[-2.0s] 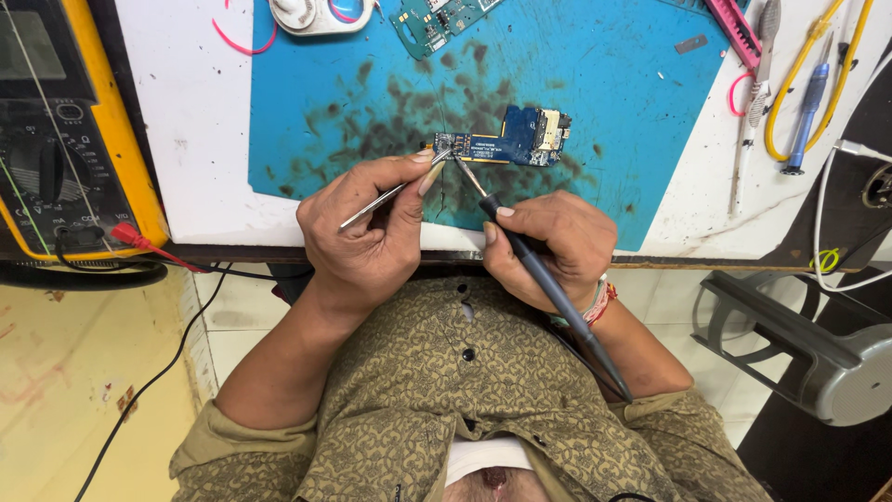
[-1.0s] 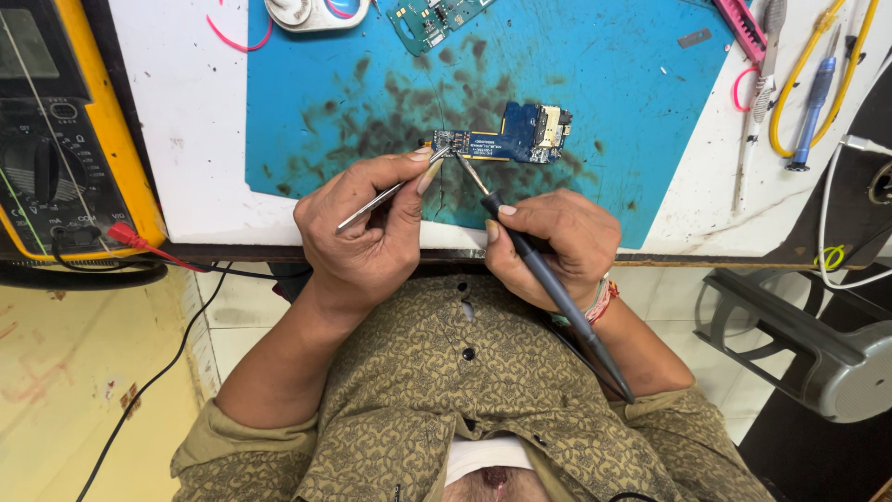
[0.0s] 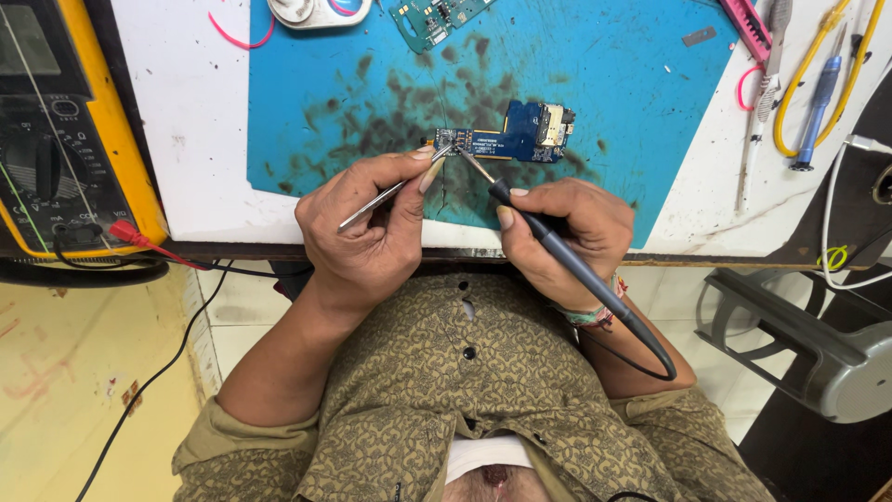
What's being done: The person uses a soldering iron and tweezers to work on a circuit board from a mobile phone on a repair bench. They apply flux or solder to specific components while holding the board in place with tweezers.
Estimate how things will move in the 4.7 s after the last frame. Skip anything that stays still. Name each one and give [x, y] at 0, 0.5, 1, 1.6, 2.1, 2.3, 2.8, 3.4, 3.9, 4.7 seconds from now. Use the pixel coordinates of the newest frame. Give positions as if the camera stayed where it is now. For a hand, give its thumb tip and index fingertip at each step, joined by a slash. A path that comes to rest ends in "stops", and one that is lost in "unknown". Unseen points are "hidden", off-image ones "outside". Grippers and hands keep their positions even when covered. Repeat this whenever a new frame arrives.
dark grey soldering iron: [560, 251] [564, 254] [560, 252] [558, 251] [555, 252] [554, 253] [555, 254] [592, 262] [595, 281] [590, 281]
metal tweezers: [394, 188] [394, 188] [397, 186] [397, 185] [398, 184] [397, 185] [398, 186] [397, 185] [463, 195] [462, 193]
left hand: [425, 169]/[421, 154] [424, 172]/[419, 157] [427, 169]/[422, 153] [426, 168]/[422, 153] [426, 168]/[422, 153] [426, 167]/[421, 152] [425, 169]/[421, 154] [425, 169]/[419, 150] [490, 183]/[492, 171] [487, 187]/[484, 174]
right hand: [507, 208]/[522, 198] [511, 207]/[526, 199] [503, 206]/[520, 196] [504, 205]/[518, 195] [502, 208]/[517, 199] [501, 209]/[517, 200] [502, 209]/[518, 200] [557, 221]/[576, 209] [567, 226]/[584, 231] [562, 227]/[579, 231]

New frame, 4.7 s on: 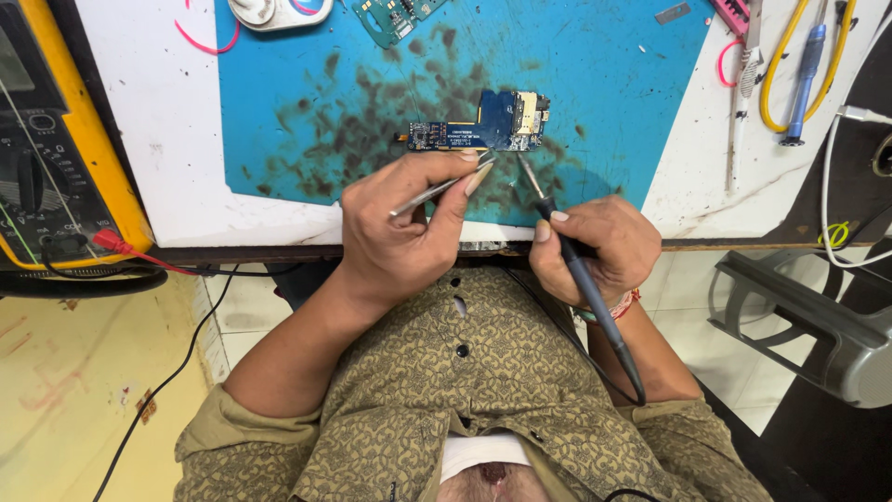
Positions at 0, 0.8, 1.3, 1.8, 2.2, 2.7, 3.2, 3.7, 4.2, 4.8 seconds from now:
dark grey soldering iron: [578, 271] [538, 207] [574, 262] [568, 257] [566, 258] [565, 257] [564, 256] [563, 256] [569, 254] [569, 252]
metal tweezers: [440, 187] [384, 231] [445, 164] stops
blue phone circuit board: [482, 127] [454, 152] [466, 132] [464, 126] stops
left hand: [466, 180]/[462, 166] [418, 211]/[412, 194] [475, 155]/[479, 135] stops
right hand: [548, 217]/[565, 220] [488, 194]/[524, 127] [544, 212]/[561, 207] [534, 208]/[550, 206] [531, 208]/[549, 206] [530, 207]/[547, 207] [531, 208]/[547, 206] [528, 207]/[546, 206] [537, 206]/[551, 203] [540, 205]/[555, 200]

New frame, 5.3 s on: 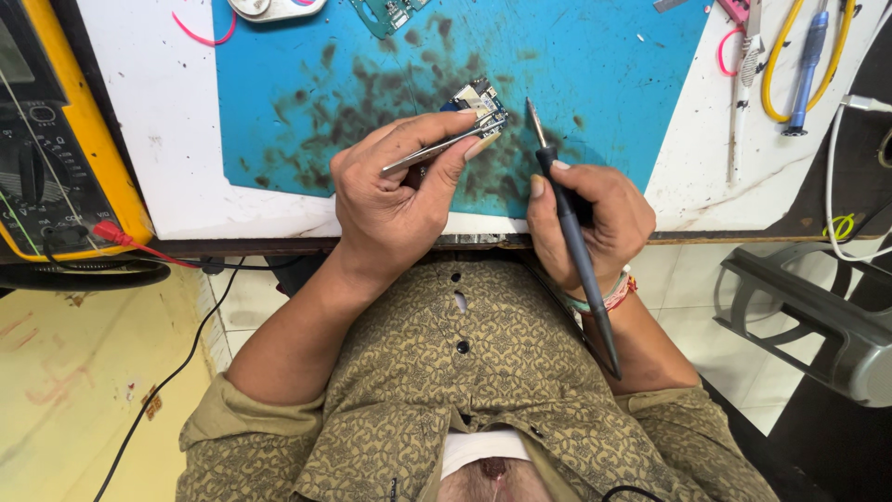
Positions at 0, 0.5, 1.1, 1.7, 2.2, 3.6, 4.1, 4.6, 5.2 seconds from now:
dark grey soldering iron: [570, 229] [579, 251] [575, 242] [571, 241] [581, 237] [566, 246] [564, 245] [561, 247] [558, 250]
metal tweezers: [443, 144] [447, 150] [449, 134] [450, 135] [443, 140] [427, 188] stops
blue phone circuit board: [461, 112] [464, 117] [470, 107] [470, 108] [473, 108] [435, 130] stops
left hand: [473, 144]/[470, 114] [474, 145]/[475, 122] [478, 129]/[480, 110] [478, 130]/[480, 114] [472, 137]/[467, 116] [455, 173]/[453, 157] stops
right hand: [540, 178]/[561, 173] [546, 196]/[555, 190] [538, 190]/[557, 187] [533, 190]/[552, 184] [545, 185]/[566, 179] [526, 202]/[545, 195] [523, 203]/[543, 195] stops

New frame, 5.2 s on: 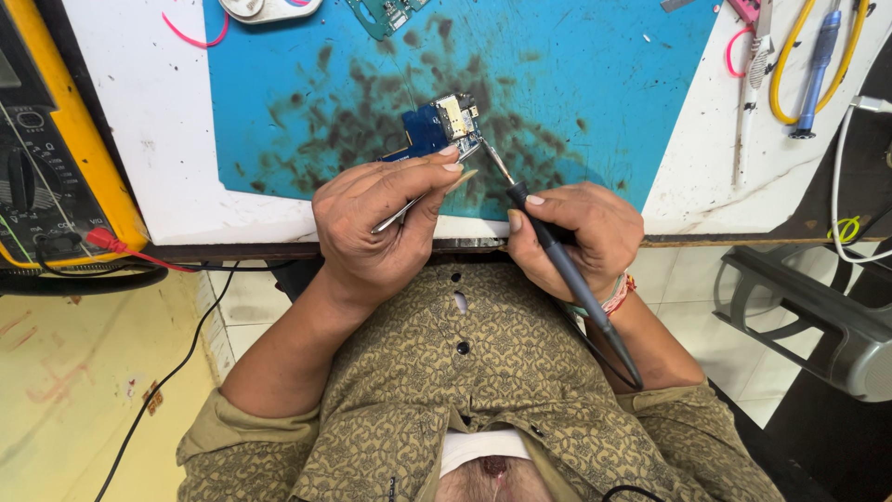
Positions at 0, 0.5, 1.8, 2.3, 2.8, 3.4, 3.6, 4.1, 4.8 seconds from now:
metal tweezers: [422, 195] [424, 195] [411, 180] [417, 177] [418, 182] [417, 180] [416, 182] [418, 181] [392, 177]
left hand: [450, 178]/[448, 169] [451, 177]/[450, 169] [444, 165]/[438, 148] [446, 168]/[442, 152] [447, 169]/[443, 152] [447, 167]/[442, 153] [448, 168]/[443, 154] [447, 170]/[442, 156] [428, 167]/[417, 148]
right hand: [515, 208]/[536, 202] [512, 207]/[533, 205] [530, 199]/[548, 196] [512, 206]/[534, 199] [509, 208]/[530, 200] [508, 207]/[530, 199] [507, 206]/[529, 199] [515, 204]/[536, 198] [517, 223]/[512, 208]

